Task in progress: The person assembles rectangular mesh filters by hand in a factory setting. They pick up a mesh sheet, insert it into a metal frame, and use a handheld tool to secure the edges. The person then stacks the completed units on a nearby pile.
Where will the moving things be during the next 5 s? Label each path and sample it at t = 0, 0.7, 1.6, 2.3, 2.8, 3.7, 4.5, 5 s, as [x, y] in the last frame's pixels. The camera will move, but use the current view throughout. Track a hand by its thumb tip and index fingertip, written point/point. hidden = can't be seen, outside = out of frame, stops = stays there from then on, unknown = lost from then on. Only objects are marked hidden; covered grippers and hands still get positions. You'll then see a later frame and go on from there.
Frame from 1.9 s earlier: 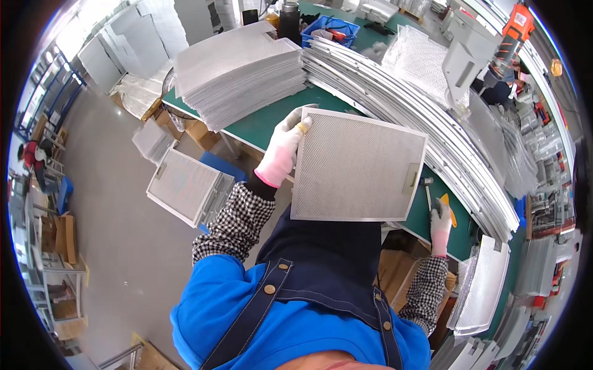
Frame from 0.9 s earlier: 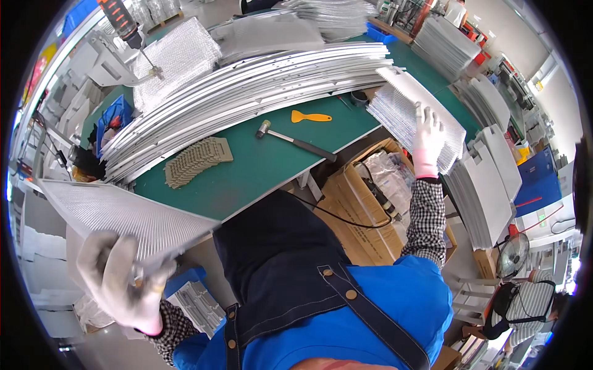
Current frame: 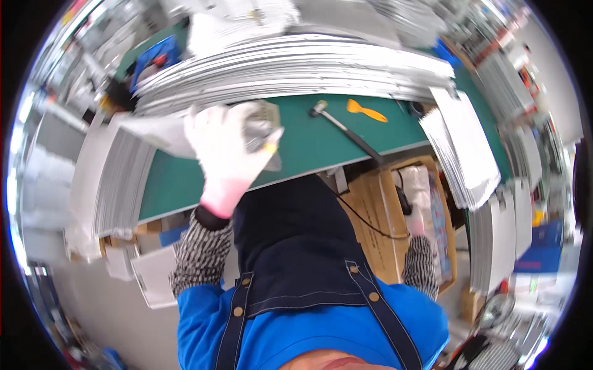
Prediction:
framed mesh filter: [181, 134] [203, 128] [204, 129] [201, 189] [143, 210] [161, 300] [156, 282] [156, 282]
corded electric screwdriver: hidden [362, 15] [234, 30] [394, 127] [377, 124] [388, 110] stops
notched silver mesh sheet: [91, 176] [91, 176] [91, 176] [91, 176] [91, 176] [91, 176] [91, 176] [78, 191]
left hand: [272, 130]/[254, 107] [279, 101]/[262, 96] [285, 105]/[274, 97] [185, 237]/[183, 224] [143, 270]/[139, 262] [162, 328]/[166, 331] [85, 260]/[73, 267] [111, 125]/[108, 112]
right hand: [402, 212]/[408, 205] outside outside/[210, 2] [394, 138]/[407, 123] [377, 130]/[387, 118] [398, 38]/[402, 33] [389, 33]/[394, 34] [385, 25]/[383, 16]

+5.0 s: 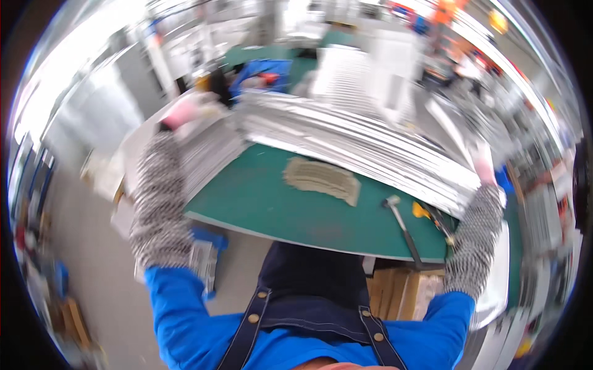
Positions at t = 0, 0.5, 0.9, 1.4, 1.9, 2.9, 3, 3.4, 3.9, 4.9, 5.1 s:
notched silver mesh sheet: [148, 134] [114, 106] [233, 160] [319, 221] [326, 226] hidden hidden hidden hidden hidden hidden
thin gray mesh sheet: [445, 125] [448, 130] [450, 132] [500, 132] [338, 238] [331, 236] [329, 235] [335, 234] [325, 233] hidden hidden
corrugated silver mesh sheet: [365, 87] [365, 87] [365, 87] [365, 87] [365, 87] [365, 87] [365, 87] [371, 82] [353, 83] [334, 242] [325, 237]
left hand: [218, 108]/[219, 93] [103, 63]/[95, 55] [175, 141]/[186, 107] [288, 144]/[319, 141] [286, 152]/[316, 158] [290, 166]/[321, 172] [290, 167]/[321, 172] [289, 170]/[316, 173] [300, 166]/[324, 164] [292, 167]/[321, 171] [285, 169]/[313, 170]
right hand: [475, 150]/[477, 141] [486, 160]/[487, 162] [468, 172]/[479, 173] [517, 166]/[515, 158] [380, 245]/[378, 235] [392, 87]/[411, 78] [391, 86]/[409, 71] [376, 87]/[402, 73] [423, 107]/[421, 103] [370, 248]/[371, 237] [383, 239]/[381, 235]

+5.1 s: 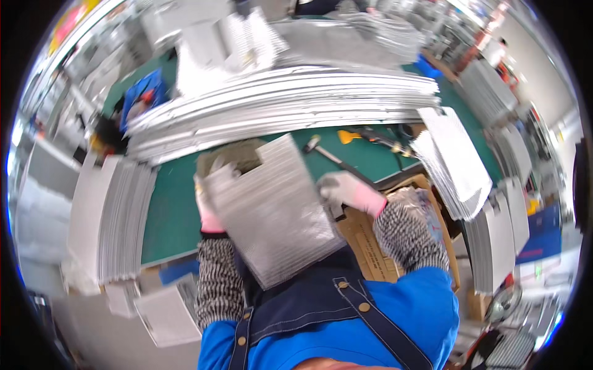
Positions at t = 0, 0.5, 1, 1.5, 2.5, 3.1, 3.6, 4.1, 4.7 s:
thin gray mesh sheet: [334, 44] [334, 44] [314, 48] [332, 52] [278, 220] [275, 212] [269, 209] [274, 209] hidden
notched silver mesh sheet: [458, 155] [458, 155] [458, 155] [458, 155] [458, 155] [458, 155] [458, 158] [493, 132] [276, 218]
left hand: [196, 174]/[224, 158] [195, 173]/[222, 159] [199, 169]/[231, 156] [199, 170]/[232, 154] [194, 167]/[229, 150] [191, 174]/[217, 156] [191, 169]/[211, 156] [190, 171]/[213, 153] [190, 171]/[223, 155]
right hand: [327, 185]/[324, 182] [380, 70]/[395, 70] [383, 67]/[392, 64] [390, 66]/[397, 67] [320, 191]/[313, 179] [345, 181]/[342, 174] [442, 156]/[453, 140] [511, 162]/[518, 153] [324, 189]/[316, 175]

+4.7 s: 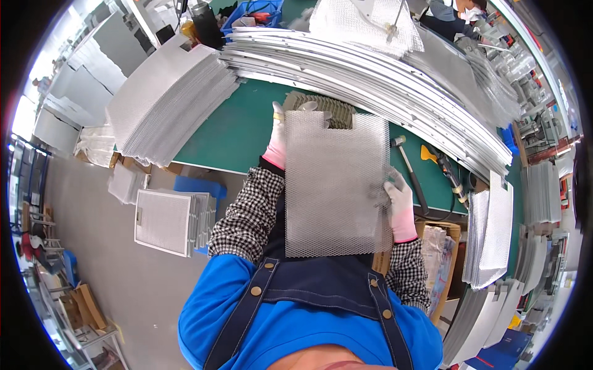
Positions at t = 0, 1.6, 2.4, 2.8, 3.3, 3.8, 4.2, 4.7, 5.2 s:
notched silver mesh sheet: [337, 185] [353, 223] [342, 203] [340, 206] [342, 202] [341, 196] [343, 199] [345, 198] [346, 191]
olive plastic latch plate: hidden [352, 127] [356, 138] [355, 143] [348, 145] [349, 147] [358, 155] [335, 145] [349, 142]
left hand: [276, 101]/[315, 104] [279, 218]/[338, 183] [296, 140]/[332, 133] [335, 145]/[339, 111] [333, 158]/[323, 142] [328, 135]/[334, 128] [346, 167]/[347, 145] [317, 149]/[313, 135] [304, 121]/[310, 117]
right hand: [385, 184]/[383, 169] [348, 142]/[358, 128] [371, 139]/[364, 131] [370, 143]/[362, 136] [366, 147]/[360, 139] [375, 151]/[365, 139] [374, 157]/[371, 148] [351, 148]/[339, 133] [441, 104]/[442, 92]

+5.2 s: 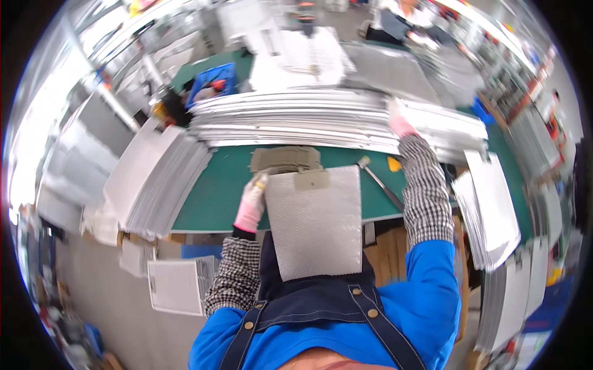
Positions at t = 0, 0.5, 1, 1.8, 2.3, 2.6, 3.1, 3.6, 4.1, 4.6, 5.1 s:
notched silver mesh sheet: [317, 224] [314, 225] [313, 221] [310, 233] [308, 238] [311, 233] [311, 236] [292, 241] [286, 240] [293, 240] [291, 237]
olive plastic latch plate: [311, 180] [311, 178] [314, 180] [317, 199] [313, 207] [314, 206] [321, 199] [286, 205] [272, 207] [278, 202] [266, 201]
long aluminum frame strip: [357, 111] [342, 105] [336, 98] [276, 195] [280, 205] [295, 198] [294, 191] [273, 197] [266, 196] [274, 189] [265, 186]
left hand: [265, 175]/[272, 170] [271, 176]/[277, 170] [273, 179]/[277, 170] [273, 205]/[270, 200] [283, 213]/[275, 195] [266, 212]/[259, 195] [260, 217]/[255, 205] [258, 218]/[250, 211] [246, 219]/[240, 213] [253, 213]/[246, 205] [242, 211]/[237, 206]
right hand: [390, 111]/[387, 99] [389, 122]/[387, 113] [433, 135]/[431, 128] [301, 194]/[298, 185] [310, 209]/[305, 197] [368, 189]/[367, 181] [367, 178]/[369, 176] [334, 180]/[341, 172] [319, 167]/[321, 164] [331, 185]/[327, 179] [326, 201]/[322, 189]

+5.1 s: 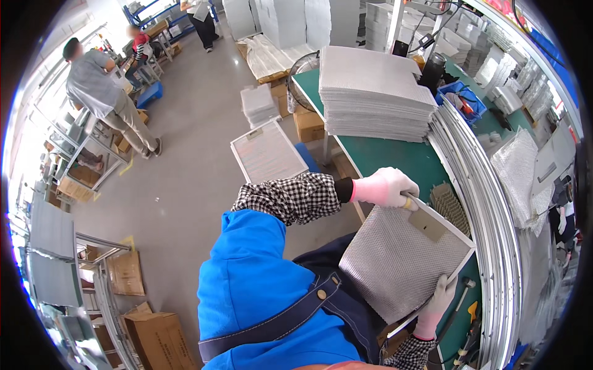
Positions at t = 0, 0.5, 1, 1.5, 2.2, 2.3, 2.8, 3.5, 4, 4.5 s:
notched silver mesh sheet: [403, 262] [428, 255] [450, 241] [456, 244] [500, 246] [512, 239] [397, 275] [392, 279] [388, 271] [388, 272]
olive plastic latch plate: [427, 226] [470, 226] [513, 215] [517, 220] [568, 238] [556, 241] [478, 248] [358, 240] [351, 232] [345, 230]
long aluminum frame strip: [439, 219] [474, 210] [521, 204] [527, 211] hidden [505, 171] [447, 243] [350, 231] [345, 221] [337, 223]
left hand: [413, 209]/[411, 200] [439, 179]/[432, 178] [425, 201]/[425, 196] [409, 215]/[410, 207] [427, 219]/[431, 201] [441, 226]/[443, 204] [386, 242]/[397, 234] [404, 222]/[410, 215] [404, 234]/[408, 228] [409, 244]/[412, 236]
right hand: [444, 278]/[448, 268] [457, 297]/[458, 290] [465, 297]/[476, 286] [466, 302]/[478, 291] [508, 302]/[515, 276] [521, 291]/[535, 284] [443, 272]/[446, 263] [432, 276]/[433, 268] [423, 258]/[426, 249] [435, 285]/[436, 277]

